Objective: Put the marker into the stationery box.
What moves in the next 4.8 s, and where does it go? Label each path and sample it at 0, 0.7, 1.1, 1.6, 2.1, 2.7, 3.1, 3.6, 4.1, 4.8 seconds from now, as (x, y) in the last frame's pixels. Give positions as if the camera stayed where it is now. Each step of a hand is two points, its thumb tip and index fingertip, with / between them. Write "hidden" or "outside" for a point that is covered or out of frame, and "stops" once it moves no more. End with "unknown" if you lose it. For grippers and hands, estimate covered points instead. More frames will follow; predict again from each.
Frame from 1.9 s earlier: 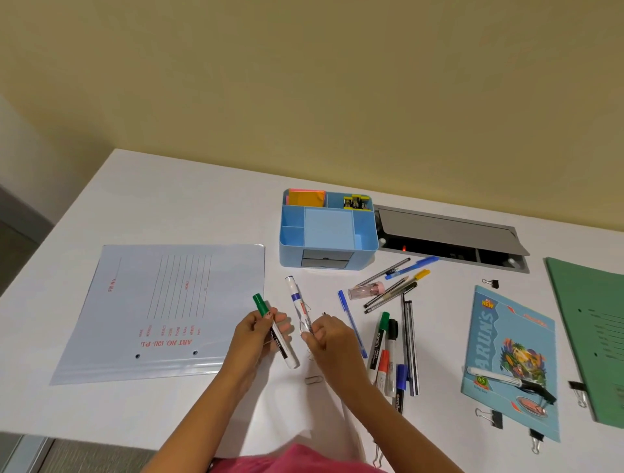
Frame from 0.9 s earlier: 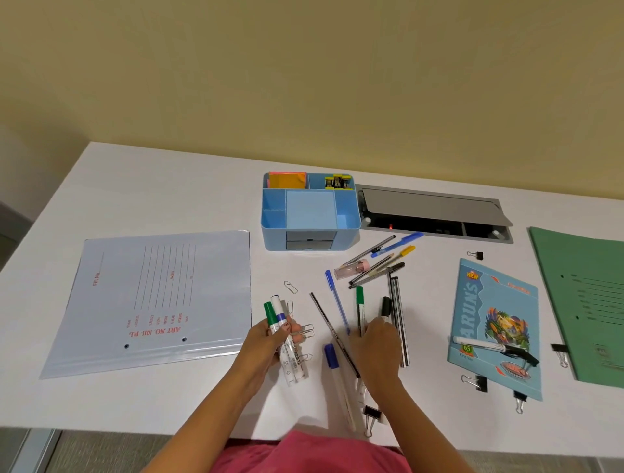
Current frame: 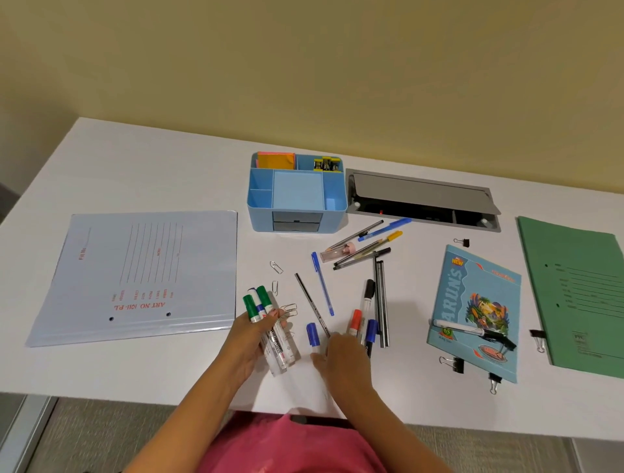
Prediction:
green-capped marker: (261, 334) (291, 326) (285, 340) (292, 342) (282, 331) (276, 326) (278, 319) (273, 320) hidden hidden
green-capped marker: (276, 323) (310, 334) (303, 338) (310, 341) (302, 333) (292, 335) hidden hidden hidden hidden
blue-capped marker: (319, 356) (301, 338) (293, 342) (299, 343) (291, 340) (282, 336) (281, 334) (280, 330) (279, 326) (276, 309)
red-capped marker: (353, 332) (353, 332) (349, 348) (331, 334) (296, 332) (293, 331) (291, 328) (281, 328) (285, 331) (287, 312)
black-capped marker: (366, 310) (366, 310) (366, 310) (366, 310) (366, 310) (355, 301) (303, 318) (291, 321) (294, 324) hidden
blue-capped marker: (369, 346) (369, 346) (369, 346) (369, 346) (369, 346) (369, 346) (369, 346) (368, 359) (356, 326) (296, 303)
left hand: (279, 313)/(281, 310) (314, 311)/(315, 311) (307, 323)/(308, 323) (317, 318)/(319, 320) (305, 308)/(311, 318) (304, 319)/(305, 320) (307, 300)/(313, 303) (302, 307)/(299, 313) (306, 311)/(305, 311) (299, 283)/(301, 286)
right hand: (312, 342)/(325, 340) (305, 320)/(311, 321) (354, 322)/(361, 330) (326, 313)/(341, 323) (345, 311)/(347, 317) (352, 304)/(360, 310) (298, 313)/(308, 313) (369, 325)/(377, 328) (354, 316)/(355, 325) (331, 306)/(323, 302)

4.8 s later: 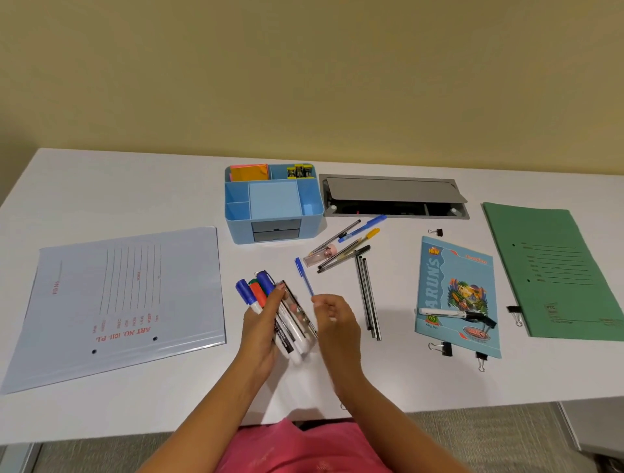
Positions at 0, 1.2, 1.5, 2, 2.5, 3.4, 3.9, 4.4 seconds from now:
bunch of markers: hidden (294, 268) (295, 265) (290, 272) (288, 244) (234, 167) (244, 180) (244, 185)
left hand: (285, 289)/(287, 292) (324, 291)/(313, 262) (315, 290)/(303, 247) (303, 285)/(293, 268) (289, 229)/(275, 220) (239, 190)/(213, 173) (239, 197)/(229, 180) (240, 183)/(246, 183)
right hand: (319, 307)/(311, 305) (286, 251)/(292, 253) (286, 246)/(294, 256) (297, 243)/(297, 247) (293, 218)/(293, 222) (235, 148)/(236, 149) (236, 155)/(241, 162) (228, 169)/(234, 164)

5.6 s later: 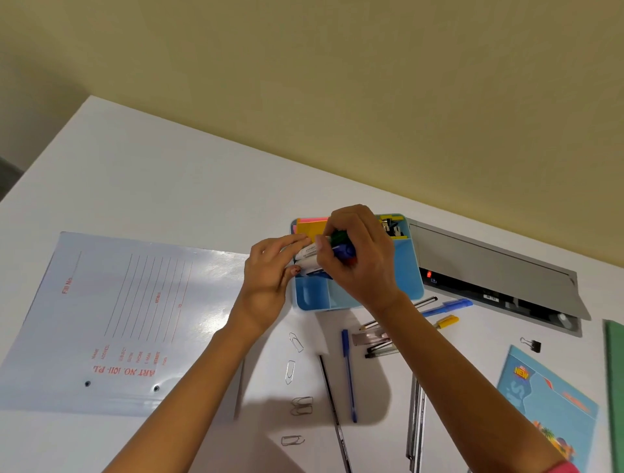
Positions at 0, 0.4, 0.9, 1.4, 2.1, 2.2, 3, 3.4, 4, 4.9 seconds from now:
bunch of markers: (320, 254) (317, 254) (307, 260) stops
white marker with black cap: (522, 472) (522, 472) (522, 472) (522, 472) (522, 472) (522, 472) (522, 472) (522, 472) (491, 468) (414, 298)
left hand: (302, 258)/(304, 241) (316, 275)/(311, 243) (323, 271)/(309, 237) (309, 265)/(304, 234) (302, 268)/(290, 234) (290, 270)/(283, 246) (314, 406)/(323, 410) (359, 444)/(371, 455) (397, 455)/(414, 450) (304, 310)/(285, 283)
right hand: (321, 230)/(331, 228) (301, 238)/(315, 227) (320, 233)/(313, 229) (322, 273)/(330, 252) (329, 282)/(338, 251) (343, 293)/(348, 265) (406, 463)/(403, 452) outside/(496, 472) outside (455, 280)/(457, 279)

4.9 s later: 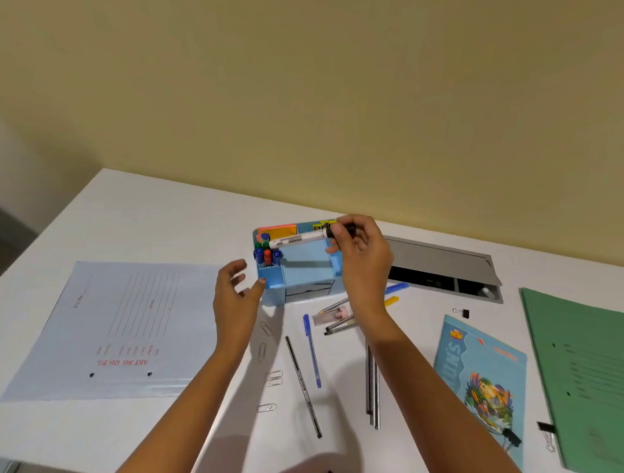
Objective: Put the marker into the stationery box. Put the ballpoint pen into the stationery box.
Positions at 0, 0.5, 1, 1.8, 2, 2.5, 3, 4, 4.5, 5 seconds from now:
white marker with black cap: (312, 235) (285, 227) (272, 239) (264, 238) (266, 233) stops
blue ballpoint pen: (312, 350) (312, 350) (312, 350) (312, 350) (312, 350) (312, 350) (312, 344) (308, 358) (326, 356) (356, 350)
yellow-capped ballpoint pen: (375, 308) (375, 308) (375, 308) (375, 308) (375, 308) (375, 308) (375, 308) (375, 308) (374, 318) (405, 333)
left hand: (260, 278)/(245, 261) (266, 250)/(270, 226) (253, 237)/(253, 220) (258, 232)/(265, 235) (252, 234)/(265, 232) (255, 292)/(279, 301) (244, 290)/(268, 294) (302, 344)/(311, 348) (321, 341)/(329, 342) (352, 336)/(356, 338)
right hand: (337, 223)/(338, 223) (290, 210)/(289, 208) (268, 236)/(255, 218) (269, 242)/(264, 231) (280, 236)/(270, 227) (327, 312)/(323, 304) (315, 354)/(320, 357) (388, 315)/(383, 309) (400, 319)/(393, 311) (441, 346)/(423, 333)

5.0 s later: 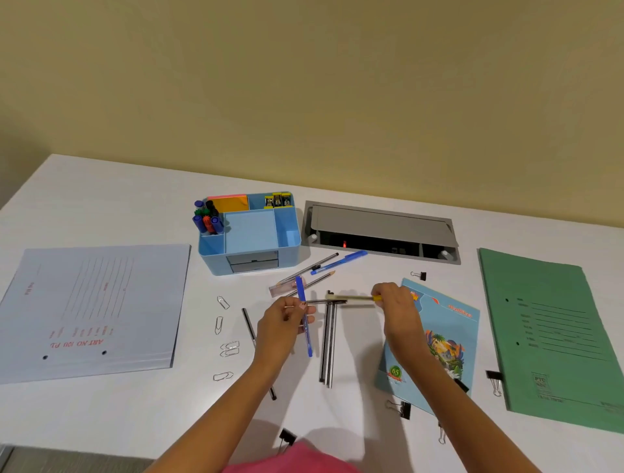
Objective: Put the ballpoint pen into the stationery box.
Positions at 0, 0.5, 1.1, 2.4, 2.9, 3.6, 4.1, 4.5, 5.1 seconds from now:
blue ballpoint pen: (304, 316) (325, 325) (331, 312) (287, 344) (251, 378) hidden hidden hidden hidden
yellow-capped ballpoint pen: (357, 297) (335, 326) (338, 308) (292, 338) (257, 367) hidden hidden hidden hidden
blue ballpoint pen: (339, 262) (339, 262) (337, 266) (283, 344) (246, 376) hidden hidden hidden hidden
black ballpoint pen: (324, 301) (324, 301) (324, 301) (324, 301) (324, 301) (324, 301) (324, 301) (324, 301) (306, 313)
bunch of ballpoint pens: hidden hidden hidden hidden hidden (341, 386) (323, 379) (282, 365) (279, 315)
left hand: (300, 302)/(305, 304) (334, 313)/(338, 317) (335, 309)/(347, 305) (296, 343)/(306, 335) (263, 365)/(271, 361) (330, 401)/(343, 381) (314, 387)/(316, 393) (281, 369)/(288, 376) (278, 318)/(283, 318)
right hand: (392, 307)/(374, 296) (358, 291)/(341, 295) (364, 268)/(358, 250) (365, 330)/(345, 313) (359, 369)/(347, 364) (346, 373)/(350, 370) (330, 363)/(325, 365) (340, 303)/(340, 290) (325, 306)/(322, 301)

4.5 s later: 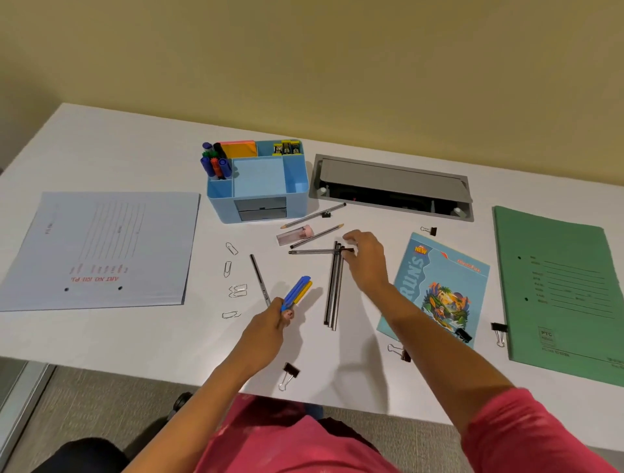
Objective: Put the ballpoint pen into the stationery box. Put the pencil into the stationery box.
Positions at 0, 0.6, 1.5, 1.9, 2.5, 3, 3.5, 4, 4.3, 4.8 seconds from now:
black ballpoint pen: (321, 252) (311, 250) (228, 265) (205, 253) hidden hidden hidden hidden hidden hidden
bunch of ballpoint pens: (287, 304) (282, 251) (228, 235) (208, 233) (200, 242) (200, 241) (221, 227) (217, 161) (214, 182) (209, 175)
left hand: (286, 307)/(293, 314) (283, 254)/(288, 256) (255, 235)/(250, 261) (240, 245)/(206, 255) (231, 263)/(200, 266) (224, 260)/(205, 260) (210, 248)/(194, 252) (206, 266)/(200, 271) (210, 276)/(205, 276) (209, 278)/(216, 273)
right hand: (347, 252)/(347, 240) (331, 244)/(327, 238) (252, 233)/(254, 202) (231, 237)/(237, 219) (227, 229)/(222, 234) (219, 236)/(217, 233) (242, 222)/(233, 218) (243, 163)/(230, 157) (228, 190)/(217, 179) (231, 175)/(218, 169)

